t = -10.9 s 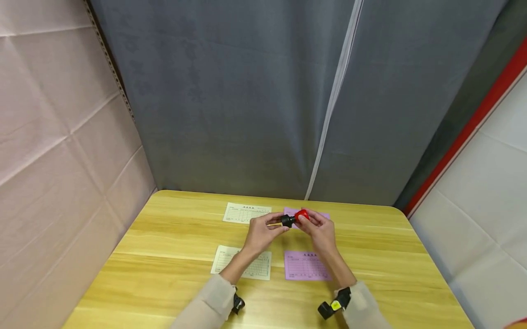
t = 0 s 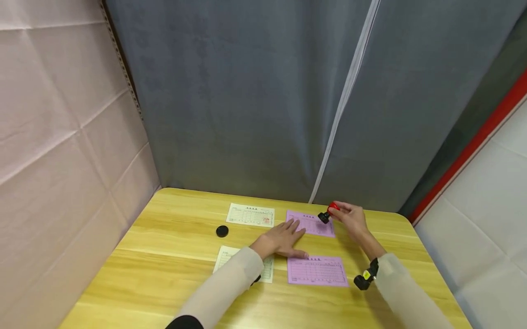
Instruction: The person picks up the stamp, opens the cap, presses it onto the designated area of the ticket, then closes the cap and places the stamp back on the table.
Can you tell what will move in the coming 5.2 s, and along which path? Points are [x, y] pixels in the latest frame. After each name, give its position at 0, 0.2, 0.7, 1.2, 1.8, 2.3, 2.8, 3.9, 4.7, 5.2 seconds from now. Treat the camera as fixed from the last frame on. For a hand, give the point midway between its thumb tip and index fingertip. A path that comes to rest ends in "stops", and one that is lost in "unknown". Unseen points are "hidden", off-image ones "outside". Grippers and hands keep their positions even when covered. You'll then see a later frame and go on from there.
red-handled stamp: [329, 213] [329, 216] [330, 221] [327, 226] [327, 227] [326, 227] [327, 227] [327, 226] [344, 222] [346, 228]
right hand: [333, 207] [333, 210] [331, 218] [327, 223] [326, 225] [326, 225] [326, 225] [327, 224] [350, 218] [353, 223]

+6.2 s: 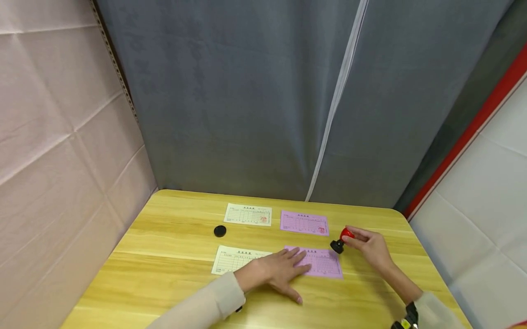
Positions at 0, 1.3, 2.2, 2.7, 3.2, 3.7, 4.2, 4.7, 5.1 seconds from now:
red-handled stamp: [343, 240] [333, 255] [333, 256] [334, 256] [333, 256] [334, 255] [338, 246] [338, 238] [329, 236]
right hand: [346, 235] [333, 255] [333, 256] [333, 257] [333, 256] [334, 256] [341, 244] [343, 233] [334, 231]

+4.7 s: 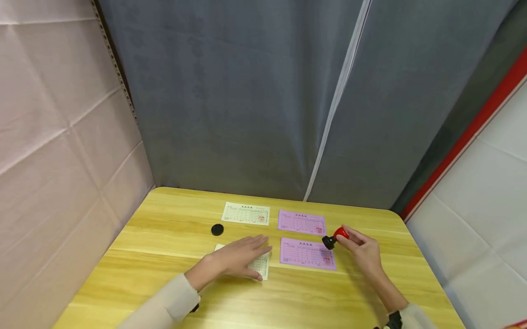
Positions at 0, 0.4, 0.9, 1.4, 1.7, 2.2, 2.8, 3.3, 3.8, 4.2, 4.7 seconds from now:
red-handled stamp: [335, 239] [327, 237] [315, 235] [299, 232] [288, 233] [272, 242] [266, 249] stops
pale green paper ticket: [255, 266] [255, 266] [248, 262] [249, 253] stops
left hand: [267, 266] [251, 272] [246, 275] [249, 266] [250, 264] unknown
right hand: [341, 233] [332, 232] [320, 229] [303, 227] [290, 228] [270, 240] [262, 247] stops

